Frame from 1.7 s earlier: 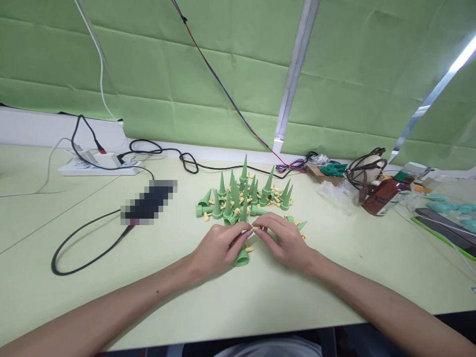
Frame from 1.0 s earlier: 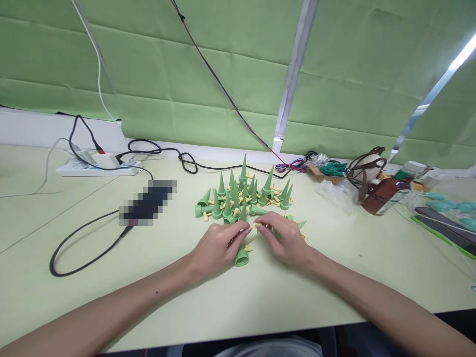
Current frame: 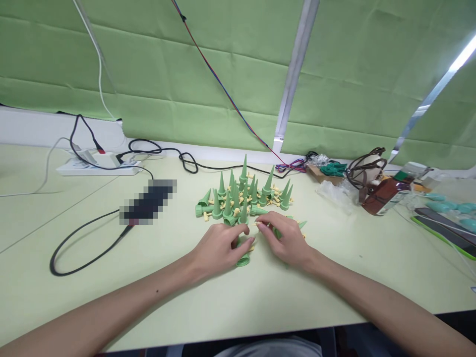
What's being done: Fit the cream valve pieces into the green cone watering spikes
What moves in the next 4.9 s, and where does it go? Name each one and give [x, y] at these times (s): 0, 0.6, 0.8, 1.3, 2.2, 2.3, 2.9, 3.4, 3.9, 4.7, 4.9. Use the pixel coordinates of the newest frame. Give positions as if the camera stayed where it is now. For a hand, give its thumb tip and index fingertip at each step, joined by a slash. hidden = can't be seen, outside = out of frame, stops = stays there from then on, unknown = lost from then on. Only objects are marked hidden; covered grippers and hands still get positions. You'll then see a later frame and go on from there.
green cone watering spike: [242, 256] [242, 253] [243, 252] [244, 252] [245, 236] [245, 236] [245, 235] [244, 233] [244, 231] [241, 230] [241, 229]
cream valve piece: [258, 224] [257, 224] [257, 224] [257, 223] [259, 227] [260, 226] [258, 227] [254, 228] [253, 230] [250, 229] [250, 229]
left hand: [252, 239]/[246, 242] [251, 241]/[241, 253] [252, 243]/[240, 255] [253, 247]/[245, 255] [245, 232]/[246, 235] [245, 231]/[246, 235] [244, 231]/[246, 234] [248, 229]/[247, 231] [251, 239]/[250, 227] [252, 240]/[255, 228] [252, 240]/[256, 229]
right hand: [261, 225]/[256, 227] [260, 226]/[255, 228] [260, 226]/[255, 228] [260, 226]/[255, 228] [263, 226]/[259, 231] [264, 226]/[261, 231] [262, 228]/[259, 232] [258, 228]/[255, 233] [258, 230]/[254, 234] stops

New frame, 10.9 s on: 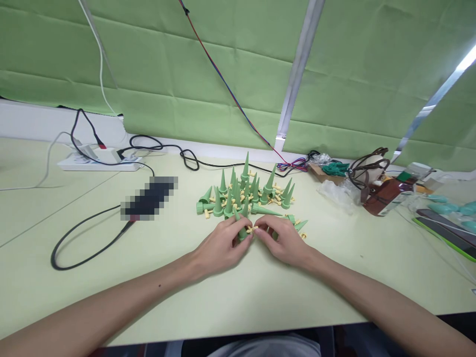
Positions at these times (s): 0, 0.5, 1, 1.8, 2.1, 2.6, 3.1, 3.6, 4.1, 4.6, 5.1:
right hand: [256, 229]/[255, 232] [257, 227]/[264, 239] [256, 227]/[270, 242] [254, 230]/[263, 242] [254, 229]/[270, 245] [254, 234]/[253, 234] [254, 232]/[263, 243] [253, 232]/[254, 233] [253, 232]/[261, 243] [253, 237]/[254, 239] [252, 233]/[261, 244]

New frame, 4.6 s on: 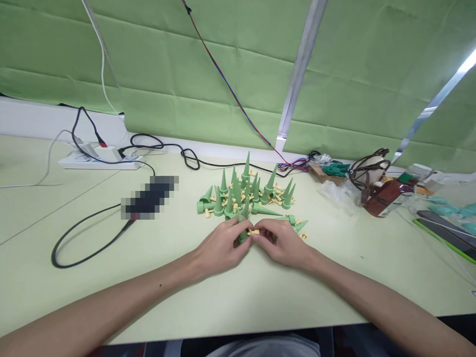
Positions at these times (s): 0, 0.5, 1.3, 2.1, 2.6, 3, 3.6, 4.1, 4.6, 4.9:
right hand: [254, 237]/[255, 239] [253, 233]/[261, 244] [253, 232]/[263, 245] [252, 233]/[258, 243] [253, 234]/[264, 246] [251, 237]/[261, 245] [251, 236]/[258, 245] [251, 237]/[257, 243] [252, 234]/[264, 247] [252, 231]/[269, 248]

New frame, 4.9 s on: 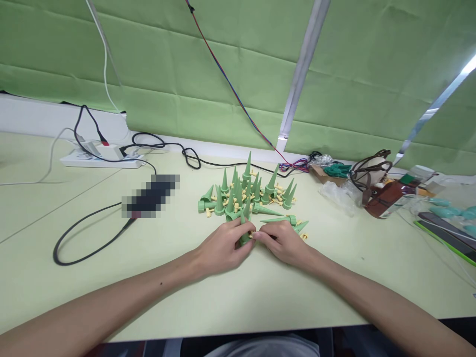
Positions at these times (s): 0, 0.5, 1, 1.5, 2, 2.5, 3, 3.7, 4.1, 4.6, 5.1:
right hand: [254, 231]/[270, 248] [256, 235]/[255, 233] [255, 230]/[263, 243] [255, 234]/[254, 236] [255, 233]/[254, 234] [255, 232]/[262, 243] [255, 236]/[254, 236] [254, 237]/[253, 237] [254, 236]/[256, 241] [254, 236]/[260, 246] [253, 238]/[258, 245]

